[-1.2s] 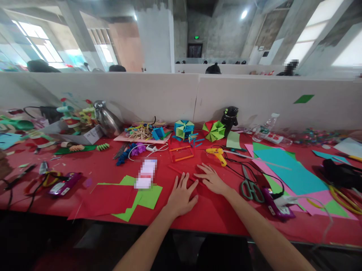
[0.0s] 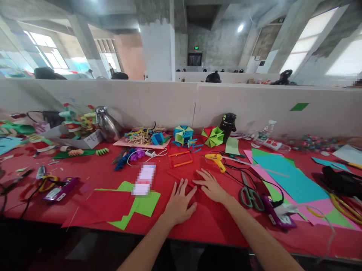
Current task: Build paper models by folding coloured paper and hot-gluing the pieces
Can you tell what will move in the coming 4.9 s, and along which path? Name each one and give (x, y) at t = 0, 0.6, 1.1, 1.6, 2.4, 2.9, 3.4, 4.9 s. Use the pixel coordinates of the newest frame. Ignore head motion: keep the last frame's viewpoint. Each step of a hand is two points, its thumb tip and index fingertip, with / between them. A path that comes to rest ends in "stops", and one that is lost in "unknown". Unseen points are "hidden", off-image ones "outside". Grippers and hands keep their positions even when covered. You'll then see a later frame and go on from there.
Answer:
folded red paper strip: (194, 188) (194, 188) (194, 188) (194, 188) (194, 188) (194, 188) (194, 186) (203, 154)
right hand: (204, 187)/(192, 181) (204, 188)/(193, 183) (207, 174)/(204, 171) (212, 170)/(213, 174) (203, 206)/(199, 194) (207, 203)/(202, 192) (213, 193)/(210, 192) (204, 163)/(202, 164)

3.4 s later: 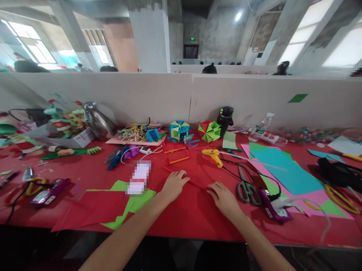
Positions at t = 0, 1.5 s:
folded red paper strip: (191, 183) (199, 150)
left hand: (182, 181)/(190, 178) (198, 163)/(196, 163)
right hand: (210, 190)/(207, 189) (199, 160)/(198, 161)

